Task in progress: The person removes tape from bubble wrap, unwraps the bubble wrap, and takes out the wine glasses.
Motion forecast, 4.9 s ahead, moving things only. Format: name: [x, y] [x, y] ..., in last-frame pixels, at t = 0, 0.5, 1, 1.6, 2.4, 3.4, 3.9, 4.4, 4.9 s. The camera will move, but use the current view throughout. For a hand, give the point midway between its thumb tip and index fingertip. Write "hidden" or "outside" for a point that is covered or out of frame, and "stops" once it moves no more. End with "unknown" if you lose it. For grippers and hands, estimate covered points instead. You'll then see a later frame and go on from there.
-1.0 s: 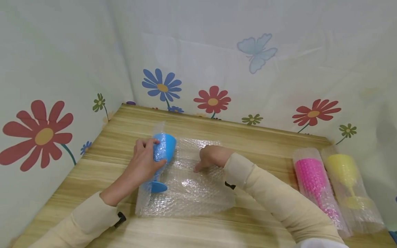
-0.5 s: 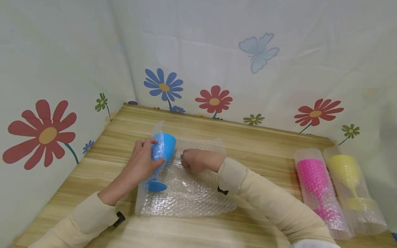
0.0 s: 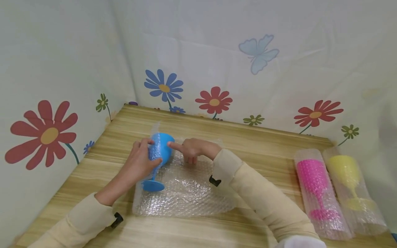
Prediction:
blue plastic wine glass: [159, 155] [157, 155] [156, 155] [153, 155] [152, 156] [153, 156] [154, 155] [162, 145] [189, 129]
clear bubble wrap sheet: [182, 179] [179, 180] [177, 179] [175, 178] [173, 178] stops
left hand: [155, 150] [152, 150] [146, 150] [144, 150] [138, 152] [128, 161] stops
right hand: [173, 152] [169, 154] [163, 153] [155, 154] [153, 152] [153, 153] [154, 150] [160, 135] [187, 122]

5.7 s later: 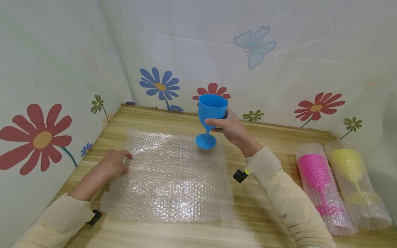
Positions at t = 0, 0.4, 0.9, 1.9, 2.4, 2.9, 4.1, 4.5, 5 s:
blue plastic wine glass: [211, 117] [215, 118] [224, 118] [266, 115] [279, 116] [280, 118] [281, 118] [281, 118] hidden
clear bubble wrap sheet: [170, 177] [170, 177] [170, 177] [170, 177] [170, 177] [170, 177] [167, 153] [162, 150] [160, 141]
left hand: [127, 162] [127, 163] [127, 163] [128, 162] [128, 163] [128, 162] [127, 142] [124, 139] [120, 135]
right hand: [206, 112] [209, 113] [219, 113] [260, 110] [273, 110] [276, 114] stops

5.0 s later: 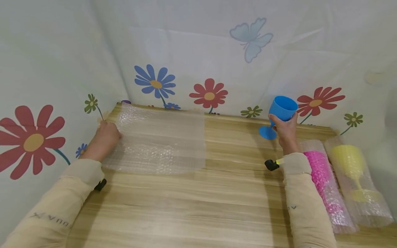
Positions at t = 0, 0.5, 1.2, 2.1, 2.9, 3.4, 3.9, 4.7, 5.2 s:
clear bubble wrap sheet: [156, 141] [155, 137] [154, 137] [155, 136] [152, 136] [150, 136] [148, 136] stops
pink plastic wine glass: [321, 175] [321, 175] [321, 175] [317, 175] [313, 175] [295, 172] [280, 169] [263, 167] [252, 167]
clear bubble wrap sheet: [327, 186] [327, 186] [327, 186] [321, 186] [317, 185] [298, 182] [282, 179] [266, 176] [253, 177]
left hand: [115, 135] [113, 132] [110, 129] [118, 134] [121, 133] [120, 133] [118, 131] [143, 124] [177, 140]

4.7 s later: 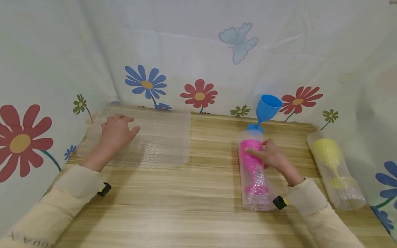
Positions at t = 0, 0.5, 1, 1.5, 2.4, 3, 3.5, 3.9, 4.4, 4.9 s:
pink plastic wine glass: [252, 163] [242, 163] [235, 163] [231, 163] [221, 164] stops
clear bubble wrap sheet: [255, 171] [243, 172] [236, 172] [231, 172] [222, 173] stops
left hand: [135, 124] [170, 139] [201, 158] [222, 165] [216, 172] [213, 173] [213, 172] [213, 172] [214, 172] [211, 171]
right hand: [250, 148] [241, 148] [236, 146] [233, 146] [225, 150] [219, 163] [213, 169] [212, 169] [210, 169] [222, 169]

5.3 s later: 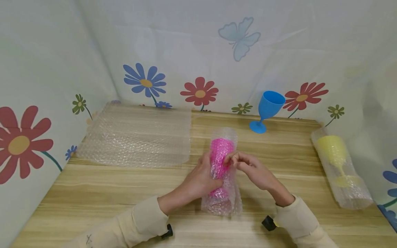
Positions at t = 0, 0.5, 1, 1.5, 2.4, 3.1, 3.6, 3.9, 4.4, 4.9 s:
left hand: [214, 165] [219, 167] [219, 167] [218, 166] [223, 166] [220, 149] [220, 149] [220, 151] stops
right hand: [231, 165] [239, 163] [238, 161] [232, 167] [233, 155] [230, 147] [227, 143] [223, 141] [223, 141] [225, 139]

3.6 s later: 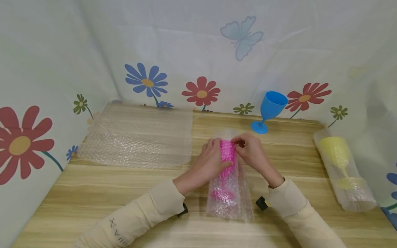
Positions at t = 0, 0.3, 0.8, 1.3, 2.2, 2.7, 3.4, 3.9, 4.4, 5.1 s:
pink plastic wine glass: [226, 163] [226, 163] [226, 164] [228, 163] [227, 163] [225, 162] [224, 162] [224, 162] [223, 162] [216, 162]
left hand: [222, 150] [222, 152] [222, 153] [223, 153] [223, 152] [227, 154] [226, 158] stops
right hand: [229, 143] [225, 142] [224, 141] [227, 140] [230, 141] [236, 139] [243, 139] [239, 166] [236, 169] [236, 169]

